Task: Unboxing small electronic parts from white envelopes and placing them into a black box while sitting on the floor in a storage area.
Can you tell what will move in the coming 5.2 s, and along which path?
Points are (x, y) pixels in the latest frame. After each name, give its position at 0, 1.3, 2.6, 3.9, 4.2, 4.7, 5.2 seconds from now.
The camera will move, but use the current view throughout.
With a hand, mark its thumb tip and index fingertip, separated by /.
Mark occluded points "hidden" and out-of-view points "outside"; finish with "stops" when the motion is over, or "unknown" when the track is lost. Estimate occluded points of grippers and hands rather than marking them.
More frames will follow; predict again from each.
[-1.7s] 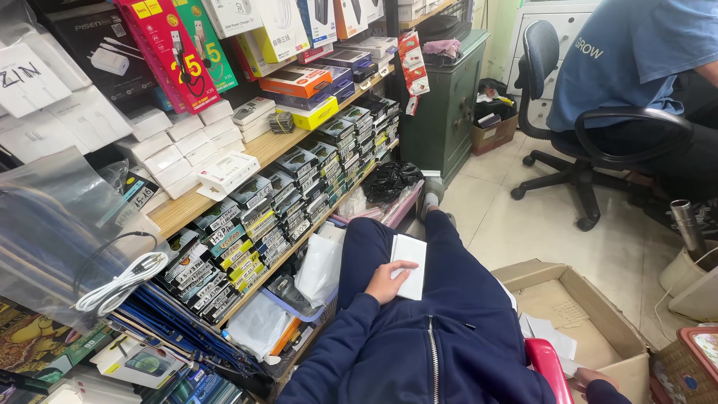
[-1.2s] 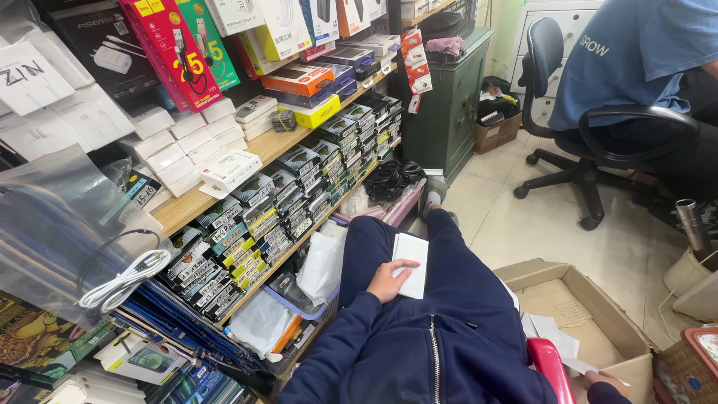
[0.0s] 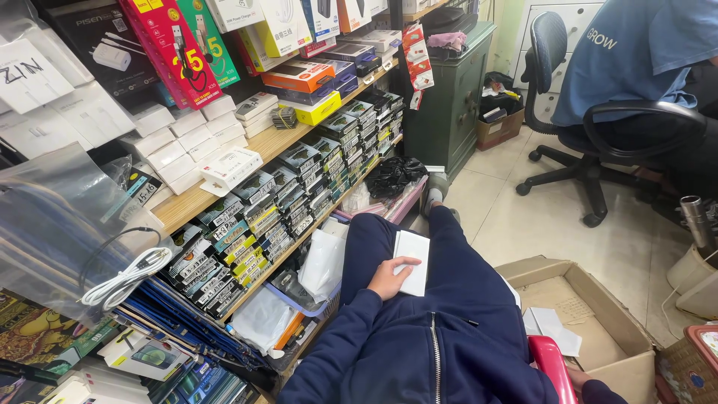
stack of white envelopes: (411, 263) (411, 251) (412, 245) (408, 244) (408, 242) stops
white envelope: hidden (413, 253) (423, 254) (428, 249) (427, 253) stops
left hand: (410, 270)/(422, 263) (411, 263)/(421, 256) (420, 266)/(424, 241) (417, 256)/(416, 252) stops

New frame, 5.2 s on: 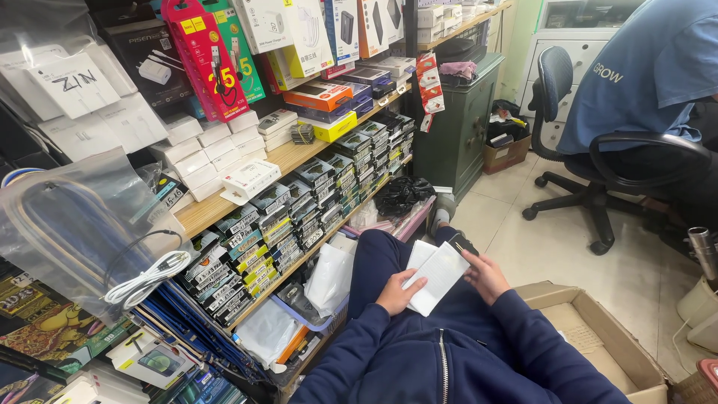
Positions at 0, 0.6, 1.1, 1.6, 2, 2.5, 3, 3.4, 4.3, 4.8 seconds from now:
white envelope: (436, 278) (434, 277) (429, 280) (424, 291) (422, 290) (417, 287) (421, 292) stops
black screen protector with gold logo: (461, 247) (488, 242) (465, 252) (449, 262) (446, 262) (438, 255) (442, 263) stops
right hand: (461, 250)/(465, 253) (503, 236)/(501, 241) (481, 243)/(482, 247) (460, 251)/(468, 241) (451, 257)/(452, 237) (428, 288)/(418, 270) (450, 255)/(456, 235) (440, 265)/(447, 237) (430, 284)/(422, 262) (446, 259)/(461, 233)

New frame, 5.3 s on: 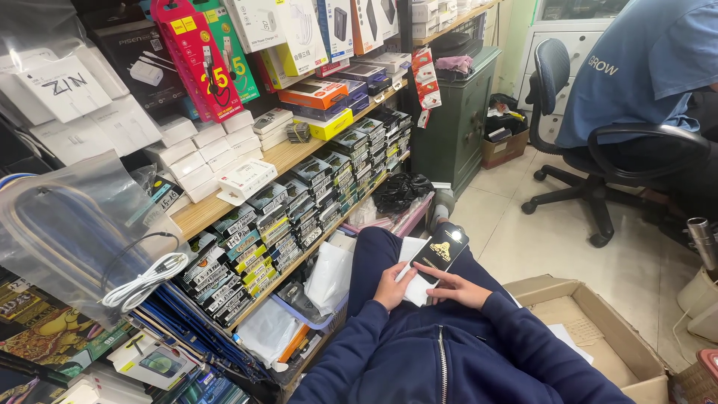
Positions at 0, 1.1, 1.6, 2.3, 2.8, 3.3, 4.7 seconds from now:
right hand: (428, 292)/(418, 265) (431, 283)/(429, 251) (431, 286)/(419, 274) (450, 253)/(458, 231) (445, 259)/(456, 230) (428, 291)/(418, 264) (428, 285)/(423, 258)

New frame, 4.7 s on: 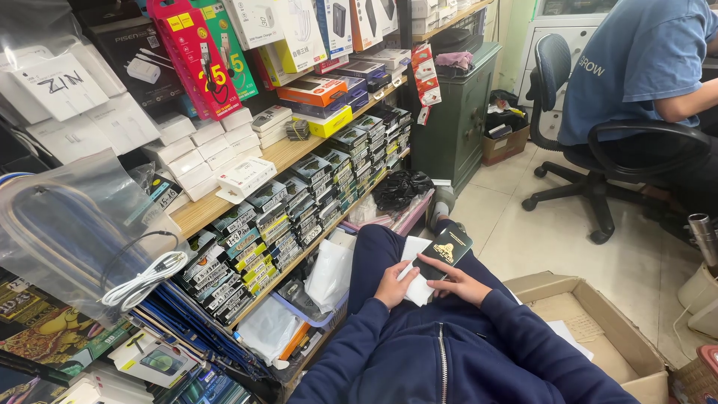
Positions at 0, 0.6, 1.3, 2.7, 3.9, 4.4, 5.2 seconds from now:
right hand: (427, 283)/(421, 256) (438, 258)/(439, 237) (430, 283)/(426, 252) (430, 286)/(421, 258) (448, 251)/(466, 226) (429, 283)/(422, 257) (454, 248)/(477, 227)

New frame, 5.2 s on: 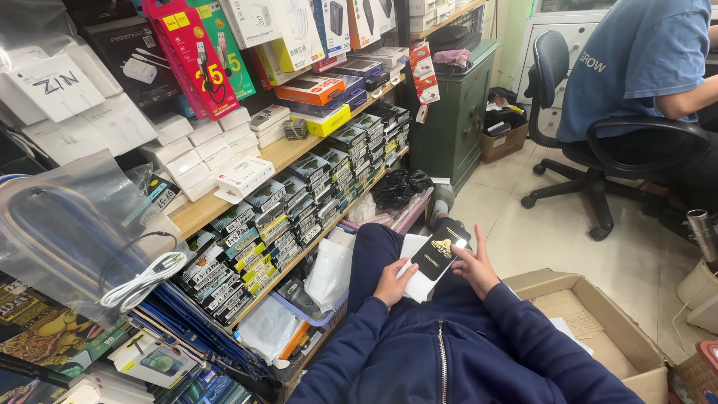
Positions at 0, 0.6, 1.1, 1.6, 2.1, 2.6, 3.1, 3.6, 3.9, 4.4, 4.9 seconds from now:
black screen protector with gold logo: (441, 248) (448, 246) (438, 253) (465, 236) (457, 237) (453, 242) (449, 244) (448, 244) (458, 237) (451, 240) (443, 248)
right hand: (453, 247)/(475, 226) (450, 248)/(451, 250) (440, 255)/(442, 256) (465, 242)/(470, 240) (460, 244)/(464, 239) (455, 247)/(458, 241) (450, 249)/(452, 242) (452, 249)/(453, 245) (458, 244)/(460, 239) (455, 246)/(456, 242) (447, 251)/(448, 248)

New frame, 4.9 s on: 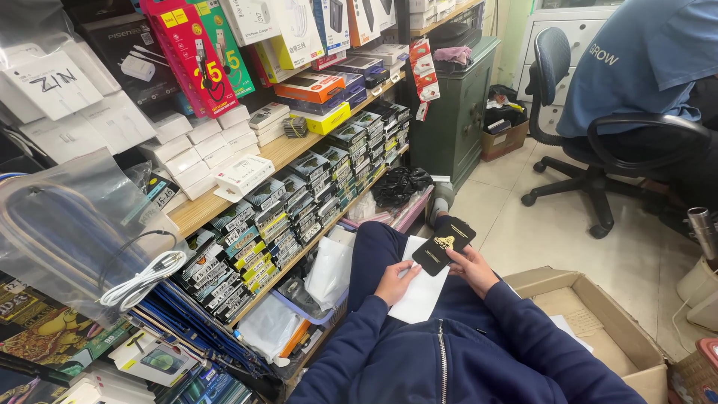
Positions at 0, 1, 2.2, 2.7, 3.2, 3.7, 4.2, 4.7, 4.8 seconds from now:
black screen protector with gold logo: (443, 246) (455, 237) (443, 244) (450, 238) stops

